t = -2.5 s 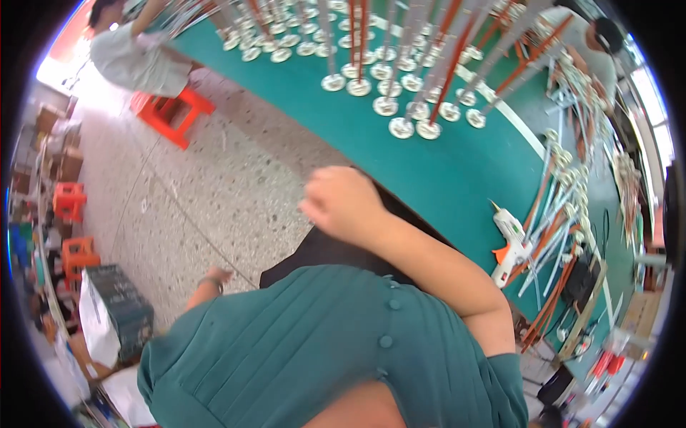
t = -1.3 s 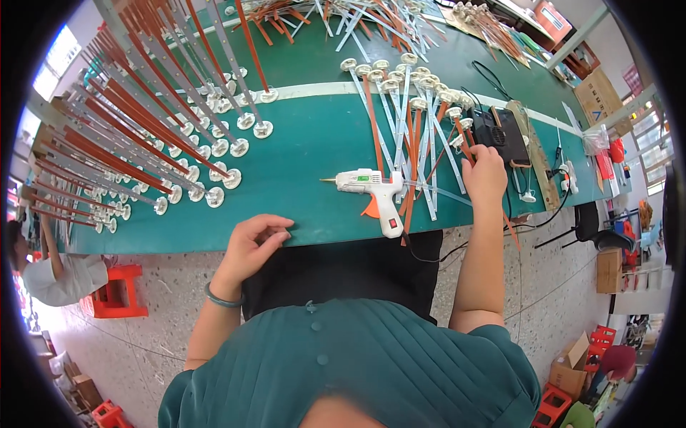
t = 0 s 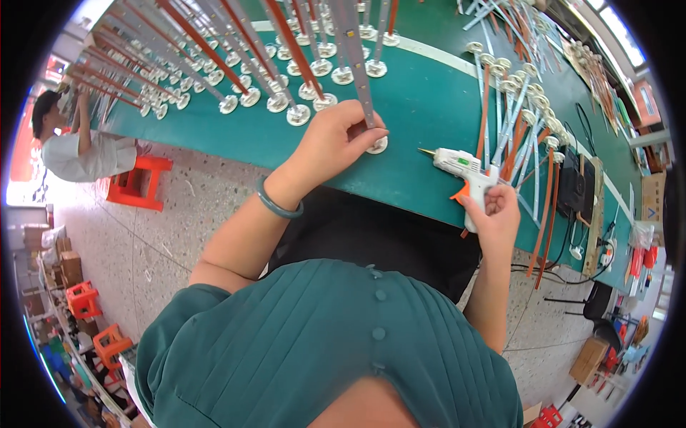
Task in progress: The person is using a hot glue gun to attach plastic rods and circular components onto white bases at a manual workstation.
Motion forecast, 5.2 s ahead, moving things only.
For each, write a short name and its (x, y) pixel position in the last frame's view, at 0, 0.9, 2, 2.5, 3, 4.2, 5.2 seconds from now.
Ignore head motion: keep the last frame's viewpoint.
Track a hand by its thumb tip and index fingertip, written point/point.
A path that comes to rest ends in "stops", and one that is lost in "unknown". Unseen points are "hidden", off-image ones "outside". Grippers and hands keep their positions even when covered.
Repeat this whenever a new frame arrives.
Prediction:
white hot glue gun: (472, 180) (442, 172) (449, 176) (443, 169) (442, 167) (469, 178) (560, 242)
LED strip on round white base: (356, 59) (429, 62) (387, 67) (394, 64) hidden (189, 70) hidden
right hand: (463, 197)/(486, 195) (432, 187)/(427, 177) (441, 188)/(435, 178) (433, 182)/(429, 171) (433, 182)/(428, 173) (467, 200)/(458, 181) (539, 256)/(538, 225)

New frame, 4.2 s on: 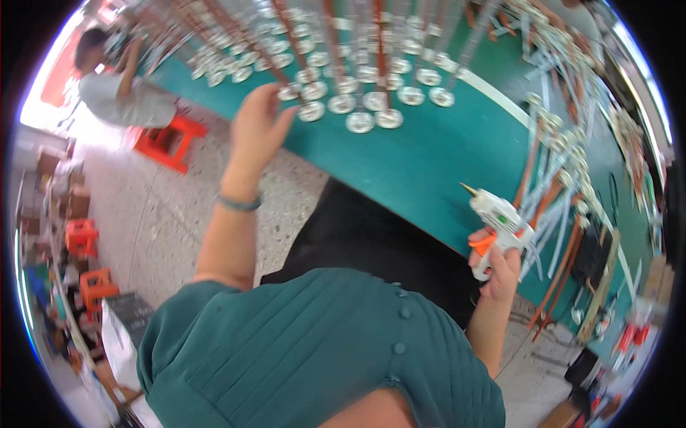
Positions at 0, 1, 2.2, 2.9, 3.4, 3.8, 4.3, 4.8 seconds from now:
white hot glue gun: (502, 223) (565, 297) (494, 210) (498, 214) (494, 211) (495, 207) (503, 213) (510, 220)
LED strip on round white base: hidden hidden (519, 110) (505, 109) (500, 107) (503, 110) (495, 128) (232, 59)
left hand: (289, 111)/(281, 96) (532, 147)/(540, 145) (468, 160)/(469, 154) (462, 160)/(469, 155) (460, 160)/(468, 157) (461, 162)/(468, 158) (443, 174)/(452, 168) (266, 98)/(265, 89)
right hand: (495, 243)/(489, 223) (546, 309)/(552, 280) (481, 217)/(475, 210) (486, 224)/(481, 217) (481, 221)/(479, 209) (485, 216)/(481, 207) (495, 228)/(489, 219) (506, 237)/(500, 218)

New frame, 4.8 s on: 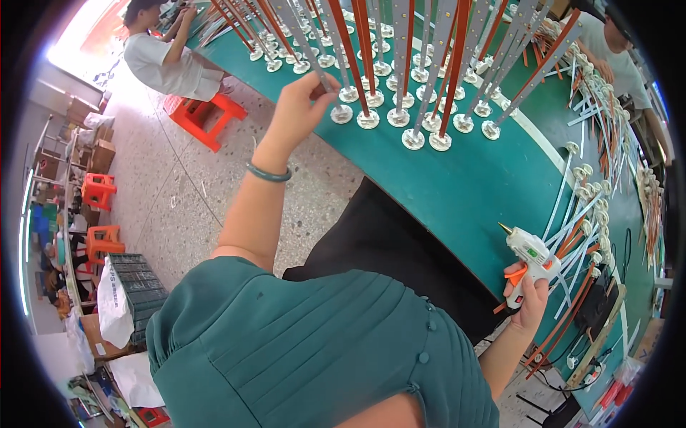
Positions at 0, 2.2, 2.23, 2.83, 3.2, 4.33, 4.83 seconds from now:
white hot glue gun: (533, 259) (538, 269) (537, 269) (530, 247) (530, 244) (530, 257) (528, 250)
LED strip on round white base: hidden (571, 147) (569, 150) (568, 155) (565, 156) (555, 145) (537, 137)
left hand: (332, 94)/(332, 85) (546, 170)/(552, 164) (544, 172)/(550, 166) (513, 186)/(517, 181) (512, 186)/(516, 181) (519, 197)/(518, 193) (511, 195)/(513, 190)
right hand: (526, 275)/(523, 256) (529, 280)/(532, 264) (526, 278)/(530, 262) (519, 253)/(521, 242) (518, 249)/(519, 241) (517, 265)/(519, 253) (516, 260)/(516, 248)

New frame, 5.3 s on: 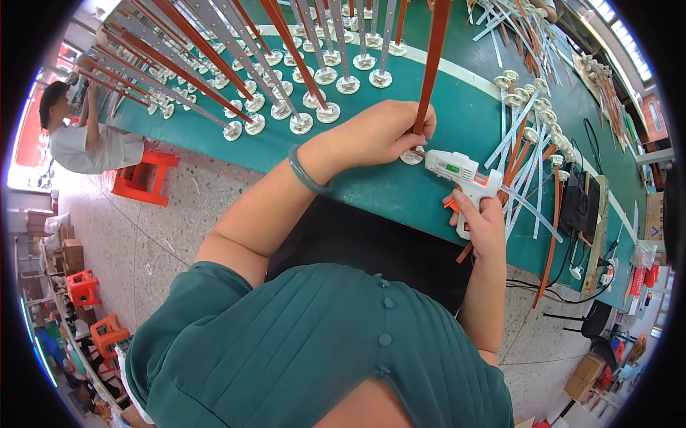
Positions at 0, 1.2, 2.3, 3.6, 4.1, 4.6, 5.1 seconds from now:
white hot glue gun: (467, 180) (481, 182) (566, 235) (583, 245) (579, 243) (502, 196) (473, 191)
LED strip on round white base: (431, 73) (377, 39) (379, 46) stops
LED strip on round white base: hidden hidden hidden (506, 73) (501, 104) (458, 76) (481, 84)
left hand: (423, 139)/(422, 131) (379, 86)/(381, 70) (504, 169)/(518, 171) (531, 50)/(538, 41) (503, 120)/(511, 115) (435, 130)/(436, 125) (435, 140)/(433, 134)
right hand: (457, 193)/(454, 181) (473, 197)/(468, 181) (556, 251)/(552, 223) (573, 255)/(574, 229) (567, 252)/(569, 226) (490, 210)/(487, 193) (461, 203)/(459, 192)

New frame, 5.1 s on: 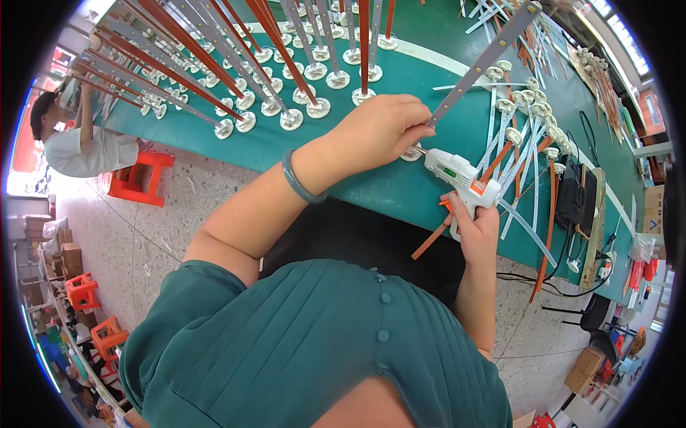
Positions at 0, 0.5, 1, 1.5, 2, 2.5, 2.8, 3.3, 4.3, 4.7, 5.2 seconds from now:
white hot glue gun: (466, 184) (468, 182) (472, 185) (462, 182) (459, 181) (468, 181) (476, 184) (492, 189) (502, 195) (505, 197) (460, 189)
LED strip on round white base: (472, 75) (472, 74) (422, 62) (445, 71) (454, 72) (433, 80) (339, 37) (334, 59) stops
LED strip on round white base: (480, 86) (480, 86) (480, 86) (480, 86) (480, 86) (480, 86) (480, 86) (480, 86) (575, 51) (459, 73) (401, 76)
left hand: (425, 132)/(423, 127) (425, 133)/(422, 128) (419, 124)/(427, 119) (411, 131)/(416, 125) (411, 136)/(415, 129) (389, 132)/(397, 123) (338, 90)/(346, 79) (373, 119)/(380, 97) outside (482, 64)/(497, 36) (390, 147)/(391, 140)
right hand: (454, 196)/(453, 185) (454, 192)/(451, 187) (457, 201)/(457, 186) (449, 200)/(447, 187) (446, 198)/(445, 187) (454, 201)/(452, 192) (470, 203)/(463, 185) (485, 210)/(478, 184) (494, 220)/(486, 185) (496, 225)/(489, 187) (452, 209)/(447, 190)

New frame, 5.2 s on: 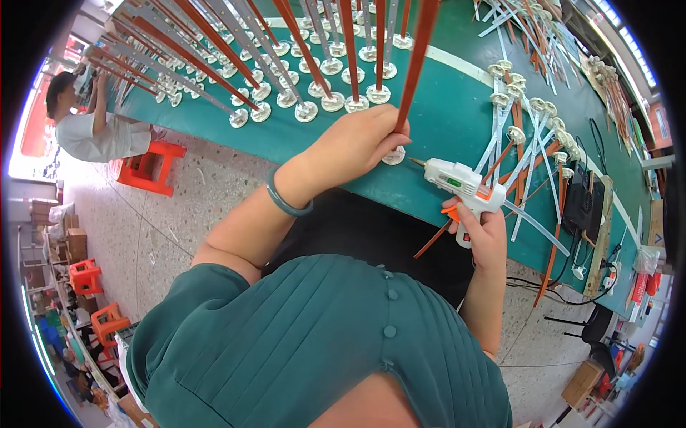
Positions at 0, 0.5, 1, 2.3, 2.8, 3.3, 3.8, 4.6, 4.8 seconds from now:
white hot glue gun: (468, 187) (453, 180) (452, 179) (463, 176) (467, 177) (489, 179) (508, 185) (573, 246) (593, 267)
LED strip on round white base: (414, 73) (445, 74) (442, 71) (463, 73) (445, 73) (415, 47) (423, 40) stops
LED strip on round white base: (447, 225) (447, 225) (447, 225) (447, 225) (447, 225) (447, 225) (447, 225) (481, 207) (574, 198)
left hand: (401, 141)/(402, 134) (407, 149)/(398, 140) (406, 147)/(398, 140) (413, 139)/(423, 134) (408, 139)/(417, 135) (399, 100)/(410, 80) (418, 149)/(433, 136) (499, 135)/(508, 137) (516, 131)/(516, 125)
right hand: (460, 206)/(456, 188) (445, 196)/(444, 183) (443, 193)/(442, 182) (453, 190)/(450, 180) (459, 190)/(454, 179) (485, 196)/(475, 179) (503, 205)/(494, 180) (561, 264)/(559, 233) (579, 289)/(582, 251)

